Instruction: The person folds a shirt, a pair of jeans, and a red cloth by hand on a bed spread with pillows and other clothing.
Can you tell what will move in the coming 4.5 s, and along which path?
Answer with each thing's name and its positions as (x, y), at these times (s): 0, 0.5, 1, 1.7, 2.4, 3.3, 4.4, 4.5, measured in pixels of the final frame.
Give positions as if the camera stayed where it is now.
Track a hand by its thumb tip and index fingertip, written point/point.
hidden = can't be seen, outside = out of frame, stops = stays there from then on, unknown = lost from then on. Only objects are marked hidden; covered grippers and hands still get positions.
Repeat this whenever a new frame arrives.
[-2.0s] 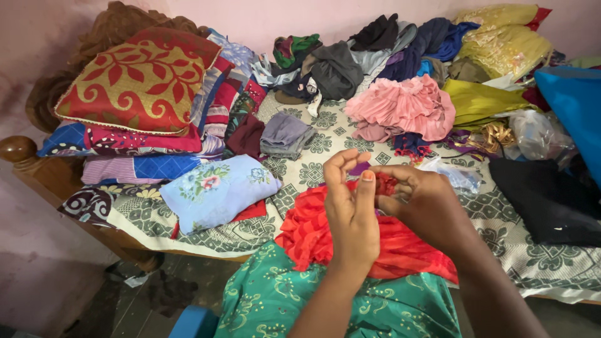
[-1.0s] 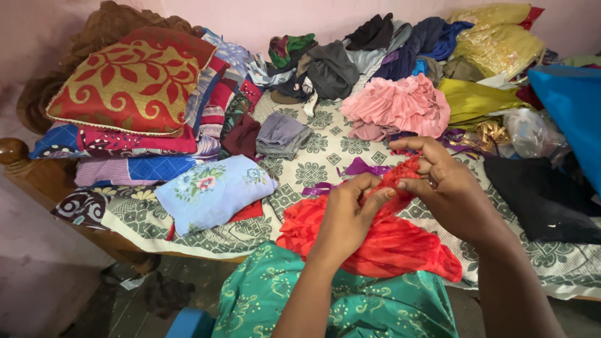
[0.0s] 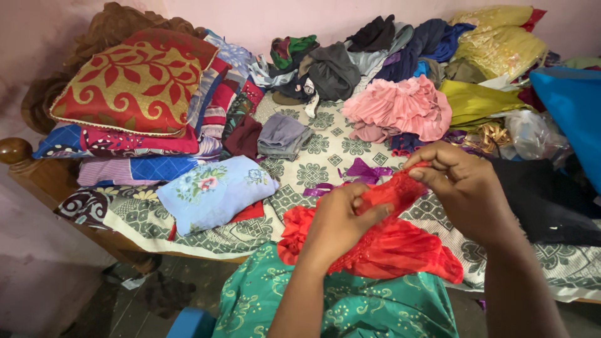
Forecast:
red striped cloth: (380, 235) (381, 235) (381, 228) (378, 224) (383, 225) (387, 236) (396, 230) (396, 230)
left hand: (389, 212)/(377, 206) (389, 209)/(369, 210) (367, 187)/(359, 190) (370, 187)/(365, 185) (379, 191)/(379, 189) (391, 207)/(384, 189) (385, 217)/(373, 218) (382, 217)/(366, 220)
right hand: (415, 172)/(412, 169) (425, 167)/(423, 164) (435, 160)/(432, 158) (451, 151)/(449, 143) (459, 148)/(449, 151) (408, 195)/(402, 192) (426, 179)/(427, 176) (428, 178)/(428, 175)

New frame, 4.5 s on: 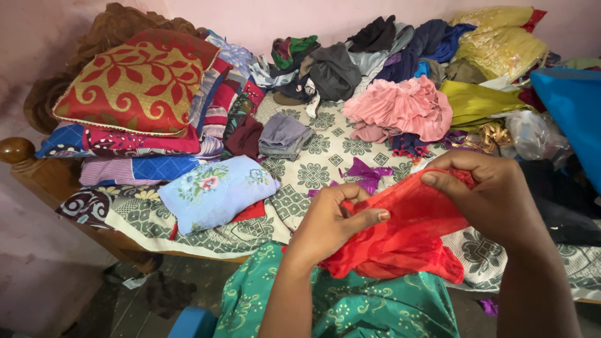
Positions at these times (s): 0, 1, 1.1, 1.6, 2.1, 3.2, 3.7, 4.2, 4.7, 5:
red striped cloth: (396, 230) (396, 224) (396, 224) (388, 243) (393, 235) (395, 221) (395, 220) (400, 226) (400, 221) (402, 220)
left hand: (383, 217)/(366, 220) (375, 204)/(363, 203) (371, 201)/(364, 204) (383, 200)/(379, 197) (377, 207)/(372, 199) (372, 207)/(348, 194) (366, 194)/(375, 182) (403, 219)/(383, 182) (390, 197)/(383, 184) (394, 206)/(383, 186)
right hand: (428, 178)/(428, 175) (429, 167)/(433, 163) (430, 168)/(432, 165) (398, 212)/(396, 178) (409, 187)/(402, 185) (440, 167)/(437, 156) (439, 167)/(435, 155) (439, 166)/(438, 157) stops

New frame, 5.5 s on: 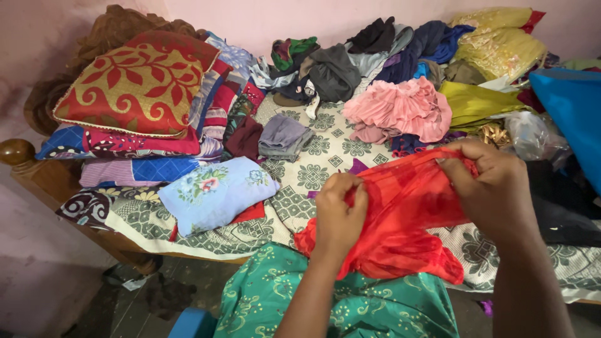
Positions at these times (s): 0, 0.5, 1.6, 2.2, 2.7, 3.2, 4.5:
red striped cloth: (396, 214) (399, 212) (391, 241) (394, 225) (394, 222) (399, 222) (400, 218)
left hand: (362, 186)/(361, 180) (372, 187)/(353, 188) (385, 194)/(384, 192) (370, 201)/(358, 193) (345, 205)/(367, 197) (384, 208)/(375, 194) (374, 199)/(376, 201)
right hand: (445, 163)/(442, 156) (455, 157)/(457, 148) (403, 194)/(398, 169) (418, 167)/(420, 174) (431, 158)/(432, 159) (432, 157)/(434, 161) (441, 152)/(441, 154)

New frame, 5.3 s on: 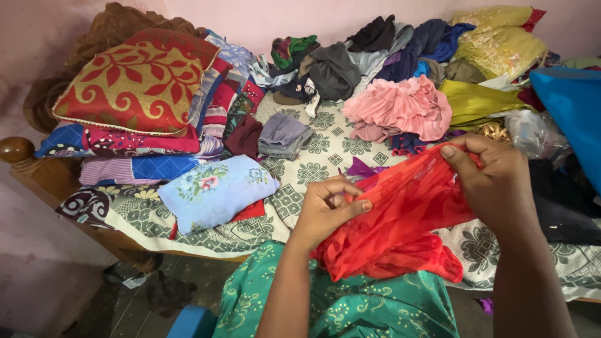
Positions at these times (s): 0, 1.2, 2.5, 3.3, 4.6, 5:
red striped cloth: (396, 216) (390, 219) (385, 232) (391, 223) (399, 221) (396, 218)
left hand: (369, 204)/(364, 198) (358, 189)/(354, 198) (368, 207)/(340, 214) (360, 205)/(347, 204) (376, 202)/(366, 192) (364, 191)/(359, 192)
right hand: (446, 150)/(445, 154) (447, 150)/(447, 151) (407, 176)/(407, 175) (430, 158)/(432, 155) (442, 153)/(441, 152) (444, 154)/(443, 151)

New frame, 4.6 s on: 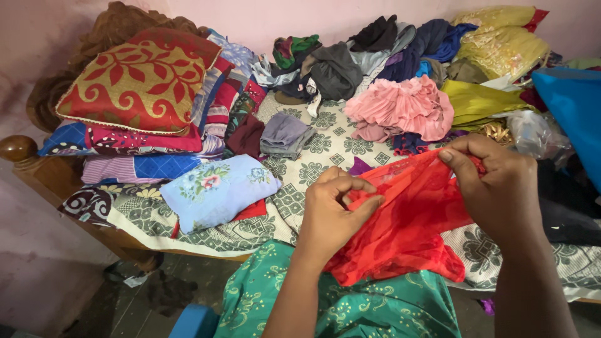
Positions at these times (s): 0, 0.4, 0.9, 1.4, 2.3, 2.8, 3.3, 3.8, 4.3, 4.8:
red striped cloth: (402, 221) (399, 218) (397, 216) (398, 218) (400, 223) (397, 218) (394, 224) (391, 243) (389, 216) (380, 197)
left hand: (379, 201)/(369, 191) (367, 190)/(362, 191) (352, 178)/(349, 181) (354, 181)/(351, 187) (372, 186)/(342, 207) (359, 190)/(348, 172) (358, 179)/(354, 180) (385, 200)/(379, 195) (356, 197)/(330, 208) (280, 186)/(277, 177)
right hand: (447, 153)/(445, 151) (448, 153)/(447, 150) (445, 154)/(445, 150) (445, 155)/(444, 152) (448, 153)/(447, 150) (449, 153)/(448, 150) (438, 163)/(435, 161) (396, 202)/(396, 204) (442, 147)/(444, 146) (520, 120)/(518, 126)

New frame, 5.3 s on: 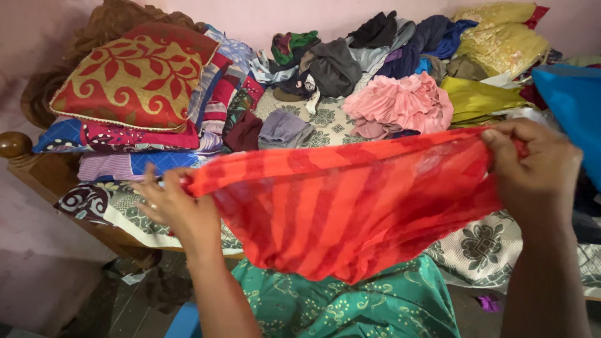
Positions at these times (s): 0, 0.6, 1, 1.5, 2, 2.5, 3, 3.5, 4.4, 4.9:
red striped cloth: (347, 202) (371, 238) (373, 237) (371, 239) (367, 239) (363, 241) (355, 241) (356, 243) (361, 250) (361, 252)
left hand: (205, 178)/(190, 174) (376, 182)/(379, 167) (375, 181)/(376, 175) (374, 181)/(377, 183) (375, 184)/(372, 195) (372, 193)/(358, 211) (347, 219)/(322, 215) (342, 232)/(317, 228) (362, 239)/(335, 232) (349, 243)/(334, 242)
right hand: (497, 131)/(496, 133) (410, 172)/(408, 168) (411, 177)/(411, 176) (409, 184)/(407, 182) (408, 189)/(406, 184) (408, 193)/(403, 193) (407, 195)/(401, 194) (408, 195)/(401, 195) (411, 194)/(405, 192) (412, 197)/(408, 195)

